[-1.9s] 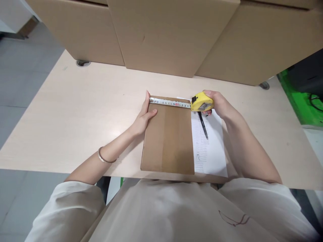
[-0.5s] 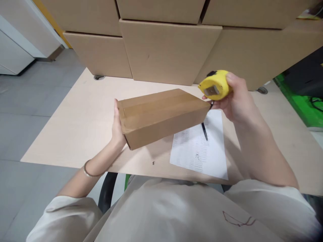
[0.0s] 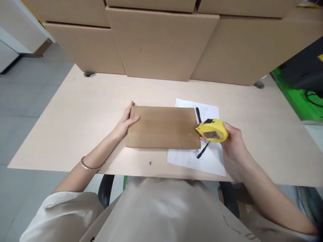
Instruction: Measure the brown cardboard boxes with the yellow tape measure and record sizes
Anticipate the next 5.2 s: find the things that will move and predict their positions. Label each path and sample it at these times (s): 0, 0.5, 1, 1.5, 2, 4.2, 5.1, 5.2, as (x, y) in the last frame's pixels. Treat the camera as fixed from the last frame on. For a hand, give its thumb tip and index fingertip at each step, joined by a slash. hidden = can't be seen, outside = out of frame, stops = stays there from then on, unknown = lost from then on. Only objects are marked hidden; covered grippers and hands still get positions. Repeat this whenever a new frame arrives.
yellow tape measure: (212, 130) (132, 105) (129, 105) (199, 104) (206, 108) (168, 125) stops
black pen: (199, 116) (199, 116) (199, 116) (199, 116) (199, 116) (232, 107) stops
left hand: (140, 116)/(134, 101) (140, 123)/(140, 106) (141, 124)/(136, 102) (139, 125)/(134, 100) (140, 123)/(130, 101) unknown
right hand: (216, 122)/(210, 130) (123, 93)/(142, 101) (114, 93)/(133, 102) (192, 93)/(198, 103) (203, 96)/(207, 107) (203, 107)/(214, 108) (202, 111)/(214, 112) (202, 110)/(214, 111)

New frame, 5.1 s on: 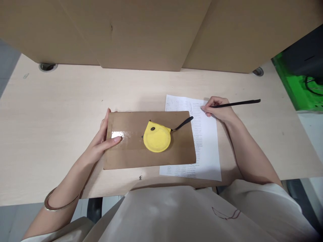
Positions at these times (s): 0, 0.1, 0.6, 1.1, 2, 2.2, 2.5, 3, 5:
small brown cardboard box: (150, 139) (150, 139) (150, 139) (150, 139) (150, 139) (150, 139) (150, 139) (150, 139) (129, 127)
yellow tape measure: (157, 137) (157, 137) (157, 137) (157, 137) (157, 137) (157, 137) (157, 137) (157, 137) (208, 77)
black pen: (233, 104) (233, 104) (234, 103) (233, 104) (235, 103) (234, 103) (235, 103) (207, 108) (195, 132)
left hand: (121, 134)/(108, 108) (121, 135)/(108, 108) (122, 135)/(108, 108) (123, 134)/(108, 108) (123, 134)/(109, 108) (123, 134)/(108, 108) (122, 134)/(109, 108) (121, 135)/(109, 108) (84, 165)/(76, 115)
right hand: (196, 108)/(209, 109) (196, 108)/(209, 109) (197, 108)/(210, 109) (197, 107)/(210, 108) (196, 106)/(211, 108) (197, 107)/(211, 108) (199, 108)/(211, 108) (194, 117)/(209, 126) (217, 62)/(190, 73)

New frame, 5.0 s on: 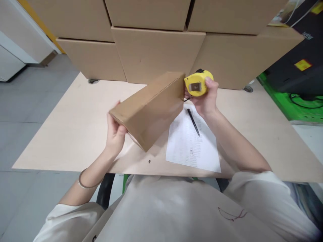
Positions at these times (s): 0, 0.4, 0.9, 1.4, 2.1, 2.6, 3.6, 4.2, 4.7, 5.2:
small brown cardboard box: (150, 110) (161, 118) (161, 124) (164, 125) (162, 124) (137, 122) (163, 132) (163, 132) (162, 133) (162, 129)
yellow tape measure: (198, 83) (177, 88) (152, 80) (180, 78) (180, 77) (189, 81) (165, 100) (186, 101) (177, 97) (173, 88)
left hand: (122, 128)/(118, 103) (159, 161)/(159, 129) (159, 93)/(157, 91) (158, 102)/(151, 78) (157, 100)/(145, 76) (132, 106)/(126, 93) (151, 113)/(144, 94) (150, 114)/(144, 98) (149, 113)/(130, 97) (146, 160)/(132, 129)
right hand: (202, 75)/(190, 83) (181, 78)/(173, 85) (140, 75)/(153, 76) (170, 67)/(175, 83) (177, 63)/(176, 77) (187, 70)/(188, 78) (157, 96)/(167, 97) (183, 95)/(186, 101) (176, 93)/(177, 98) (169, 78)/(170, 89)

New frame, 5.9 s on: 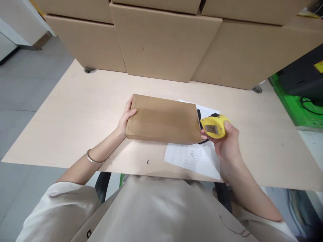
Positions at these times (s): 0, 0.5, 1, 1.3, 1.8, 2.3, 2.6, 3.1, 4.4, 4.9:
yellow tape measure: (215, 126) (152, 103) (152, 102) (162, 103) (209, 105) (205, 109) (205, 108) (182, 112) (170, 121) (170, 121)
black pen: (199, 118) (199, 118) (199, 118) (199, 118) (199, 118) (199, 118) (199, 118) (199, 118) (196, 120) (241, 101)
left hand: (135, 110)/(136, 95) (141, 116)/(137, 97) (141, 116)/(137, 95) (133, 103)/(139, 97) (134, 103)/(139, 98) (135, 103)/(138, 98) (134, 103)/(138, 98) (138, 122)/(133, 92) (137, 122)/(133, 95) (136, 123)/(133, 96)
right hand: (217, 118)/(208, 121) (142, 96)/(154, 99) (139, 99)/(152, 98) (151, 97)/(163, 100) (203, 98)/(204, 104) (201, 100)/(201, 109) (201, 99)/(202, 108) (180, 113)/(185, 107) (196, 123)/(196, 129) (209, 108)/(220, 110)

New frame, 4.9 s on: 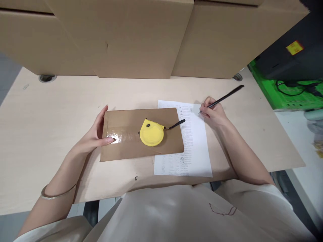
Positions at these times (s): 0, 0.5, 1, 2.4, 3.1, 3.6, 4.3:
black pen: (223, 98) (214, 105) (214, 105) (216, 105) (217, 105) (217, 105) (185, 120)
right hand: (193, 108)/(204, 108) (186, 111)/(197, 111) (186, 112)/(197, 112) (186, 111)/(199, 112) (187, 110)/(199, 112) (187, 111)/(200, 112) (184, 127)/(192, 137)

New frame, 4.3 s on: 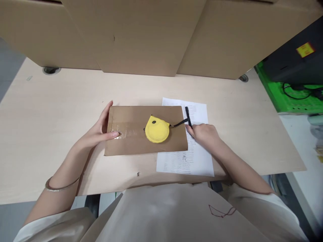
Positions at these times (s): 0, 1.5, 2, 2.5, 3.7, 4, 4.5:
small brown cardboard box: (146, 130) (136, 115) (149, 132) (151, 135) (147, 128) (126, 130) (139, 134)
yellow tape measure: (157, 129) (203, 82) (168, 79) (129, 85) (171, 72) (182, 78) (177, 86)
black pen: (189, 119) (189, 131) stops
right hand: (188, 125)/(195, 136) (201, 70)/(187, 80) (176, 56)/(162, 74) (96, 58)/(132, 80) (175, 31)/(166, 69) (198, 38)/(176, 73) (189, 49)/(172, 85)

